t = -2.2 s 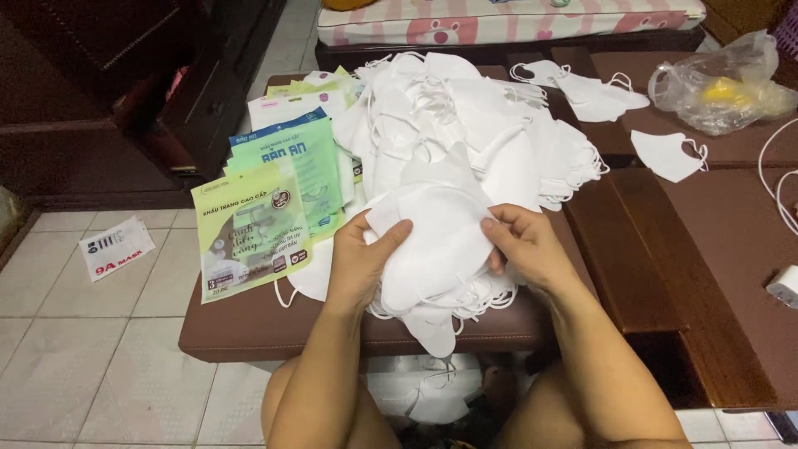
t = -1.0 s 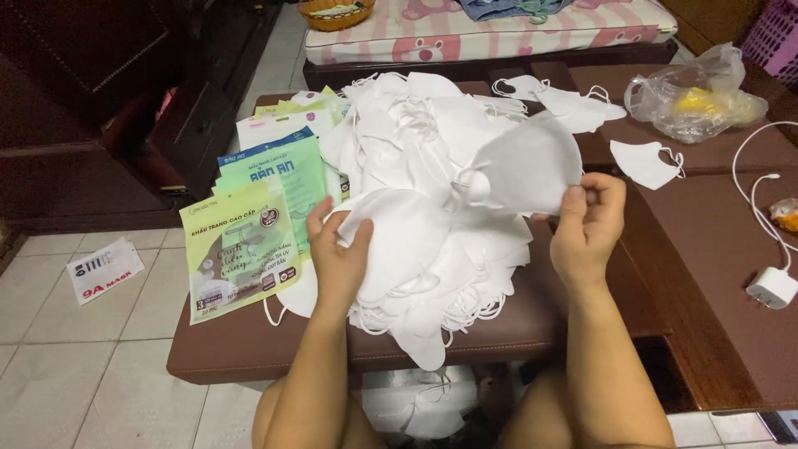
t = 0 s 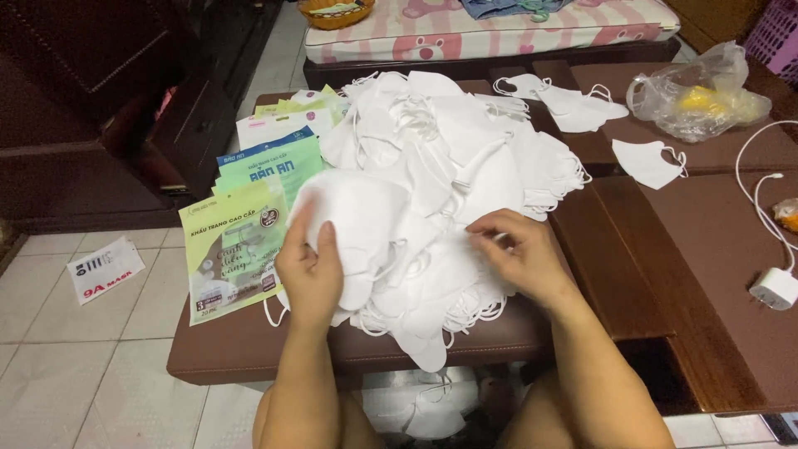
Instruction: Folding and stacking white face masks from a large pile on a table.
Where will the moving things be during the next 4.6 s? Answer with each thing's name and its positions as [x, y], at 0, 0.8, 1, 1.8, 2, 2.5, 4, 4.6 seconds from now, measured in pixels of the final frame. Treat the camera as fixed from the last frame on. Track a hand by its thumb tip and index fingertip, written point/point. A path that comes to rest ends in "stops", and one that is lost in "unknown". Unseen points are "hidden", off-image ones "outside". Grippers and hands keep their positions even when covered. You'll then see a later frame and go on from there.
stack of white face masks: [352, 231] [335, 227] [355, 232] [411, 247] [402, 249] [379, 239] [387, 235] [410, 255]
white face mask: [446, 264] [445, 251] [449, 256] [429, 254] hidden hidden hidden hidden
white face mask: hidden hidden hidden hidden hidden [447, 287] [485, 257] [431, 264]
left hand: [328, 229]/[295, 204] [312, 229]/[312, 211] [330, 232]/[332, 213] [411, 239]/[412, 233] [392, 230]/[391, 229] [362, 225]/[354, 215] [367, 231]/[368, 214] [409, 245]/[406, 248]
right hand: [477, 240]/[469, 228] [507, 236]/[481, 235] [481, 239]/[475, 208] [462, 238]/[460, 231] [467, 243]/[467, 215] [466, 284]/[452, 258] [522, 272]/[502, 258] [480, 228]/[482, 219]

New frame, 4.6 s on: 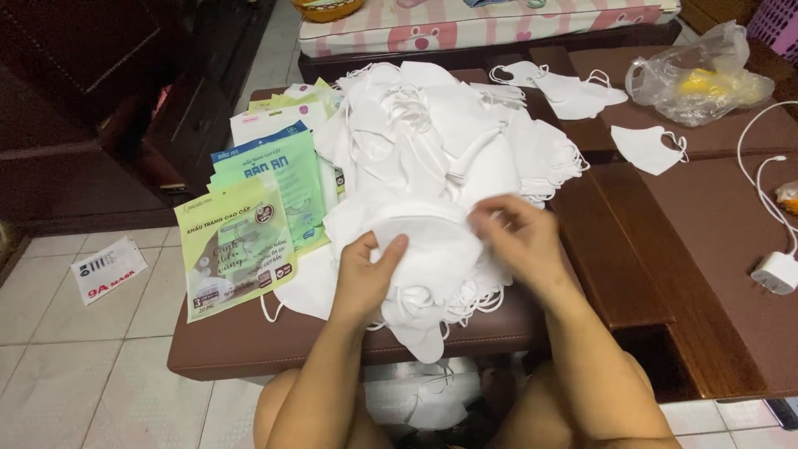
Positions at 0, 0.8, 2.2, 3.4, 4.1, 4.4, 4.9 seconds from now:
stack of white face masks: [405, 247] [394, 236] [397, 241] [399, 244] [414, 215] [421, 219] [416, 222]
white face mask: [489, 177] [509, 178] hidden hidden hidden hidden hidden
white face mask: hidden hidden [490, 174] [489, 176] [490, 172] [490, 168] [563, 148]
left hand: [404, 237]/[402, 240] [377, 237]/[395, 227] [370, 224]/[372, 218] [370, 218]/[368, 214] [383, 190]/[379, 186] [397, 192]/[393, 188] [393, 195]/[390, 191]
right hand: [475, 218]/[477, 209] [559, 176]/[565, 172] [507, 192]/[529, 170] [510, 199]/[515, 193] [499, 184]/[515, 168] [500, 178]/[516, 161] [620, 153]/[628, 151]

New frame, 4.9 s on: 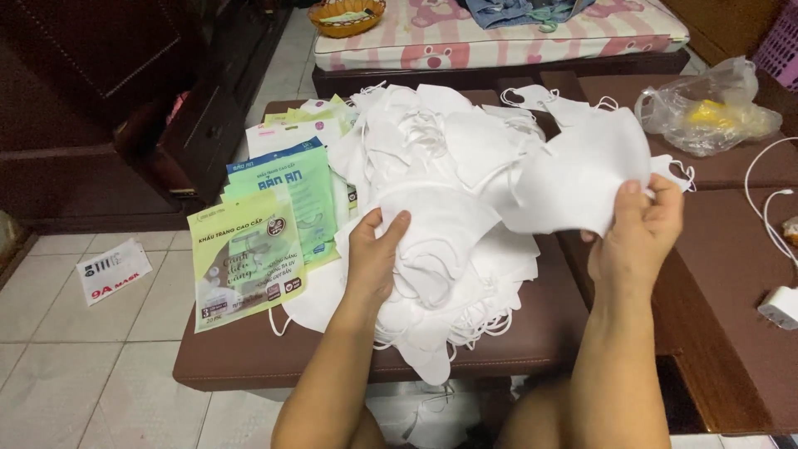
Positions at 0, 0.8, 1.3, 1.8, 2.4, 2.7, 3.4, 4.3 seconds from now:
stack of white face masks: [428, 239] [415, 246] [398, 241] [401, 244] [413, 253] [411, 258] [417, 245] [414, 246]
white face mask: [576, 175] [421, 246] hidden hidden hidden hidden hidden hidden
white face mask: hidden [503, 198] [503, 198] [525, 188] [522, 245] [462, 267] hidden hidden
white face mask: hidden hidden hidden hidden hidden hidden [555, 181] [596, 171]
left hand: [406, 213]/[404, 208] [389, 223]/[376, 217] [376, 218]/[365, 212] [384, 222]/[377, 218] [413, 243]/[434, 230] [417, 229]/[424, 221] [405, 234]/[406, 220] [407, 235]/[410, 222]
right hand: [632, 182]/[640, 180] [522, 209]/[523, 206] [502, 224]/[527, 202] [556, 196]/[560, 193] [567, 202]/[559, 201] [494, 229]/[488, 227] [537, 206]/[555, 190] [623, 188]/[629, 177]

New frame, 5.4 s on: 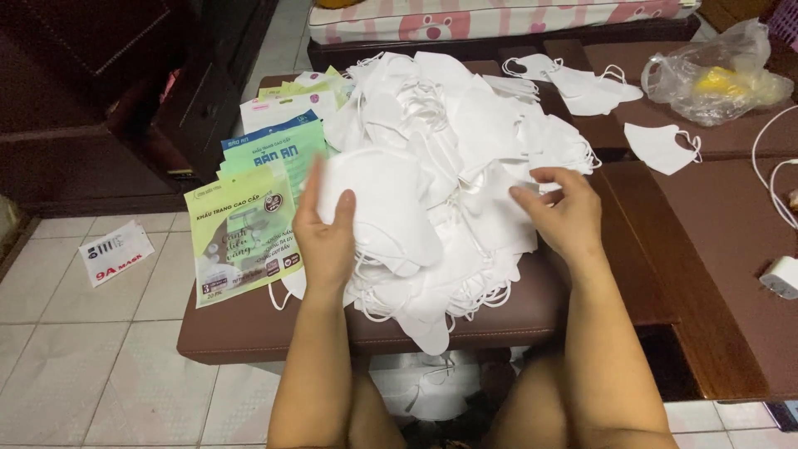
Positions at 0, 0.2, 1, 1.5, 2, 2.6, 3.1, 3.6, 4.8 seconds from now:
stack of white face masks: [377, 210] [384, 212] [402, 218] [420, 231] [413, 224] [424, 231] [405, 223] [404, 221] [422, 224]
white face mask: [499, 206] [499, 208] [563, 235] [442, 244] hidden hidden hidden hidden hidden
white face mask: hidden hidden [510, 180] [510, 180] [529, 175] [439, 235] hidden hidden hidden
white face mask: hidden hidden hidden hidden hidden hidden [500, 208] [520, 211] [454, 221]
left hand: [347, 193]/[313, 158] [361, 201]/[371, 185] [380, 203]/[384, 189] [434, 222]/[427, 211] [400, 211]/[405, 194] [424, 213]/[420, 215] [398, 198]/[396, 200] [395, 198]/[394, 199] [410, 196]/[415, 205]
right hand: [516, 193]/[534, 177] [512, 206]/[530, 190] [567, 196]/[582, 185] [529, 178]/[527, 170] [564, 171]/[570, 164] [473, 215]/[470, 209] [528, 173]/[525, 166] [526, 203]/[550, 177] [485, 197]/[489, 195]

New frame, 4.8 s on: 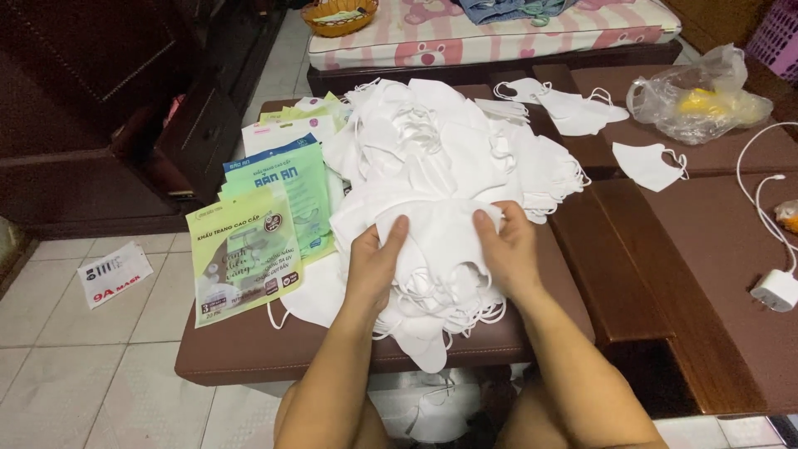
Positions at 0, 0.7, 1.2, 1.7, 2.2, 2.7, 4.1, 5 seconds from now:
stack of white face masks: [418, 239] [400, 227] [403, 232] [404, 234] [399, 237] [404, 236] [404, 232] [410, 236]
white face mask: hidden [487, 233] [487, 233] [489, 230] [485, 227] [495, 225] [490, 199] [414, 227]
left hand: [405, 213]/[411, 221] [381, 215]/[378, 213] [372, 221]/[336, 182] [378, 223]/[336, 184] [377, 238]/[401, 233] [395, 229]/[397, 214] [376, 229]/[386, 212] [380, 228]/[374, 209]
right hand: [479, 213]/[482, 211] [503, 234]/[524, 209] [513, 229]/[522, 218] [501, 221]/[511, 190] [498, 193]/[495, 190] [516, 189]/[513, 184] [513, 194]/[520, 189] [485, 214]/[487, 206]

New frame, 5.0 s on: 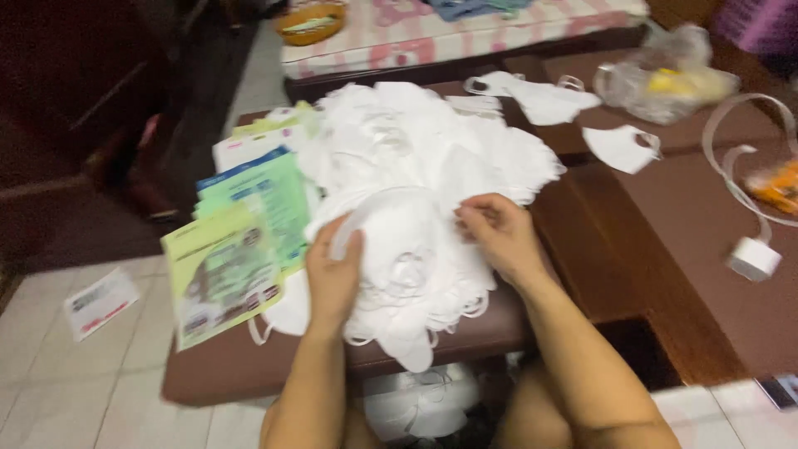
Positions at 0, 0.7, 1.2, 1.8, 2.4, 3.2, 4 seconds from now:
white face mask: hidden [463, 188] [476, 180] [401, 239] hidden hidden hidden
white face mask: hidden hidden hidden hidden [476, 169] [493, 163] [399, 246]
left hand: [358, 235]/[350, 216] [353, 234]/[351, 211] [350, 236]/[362, 223] [373, 233]/[371, 226] [346, 237]/[359, 221] [362, 241]/[367, 224] [375, 232]/[376, 230]
right hand: [463, 212]/[464, 204] [473, 174]/[479, 153] [507, 151]/[515, 149] [458, 208]/[463, 193] [481, 225]/[503, 194] [509, 181]/[514, 171] [484, 203]/[483, 194]

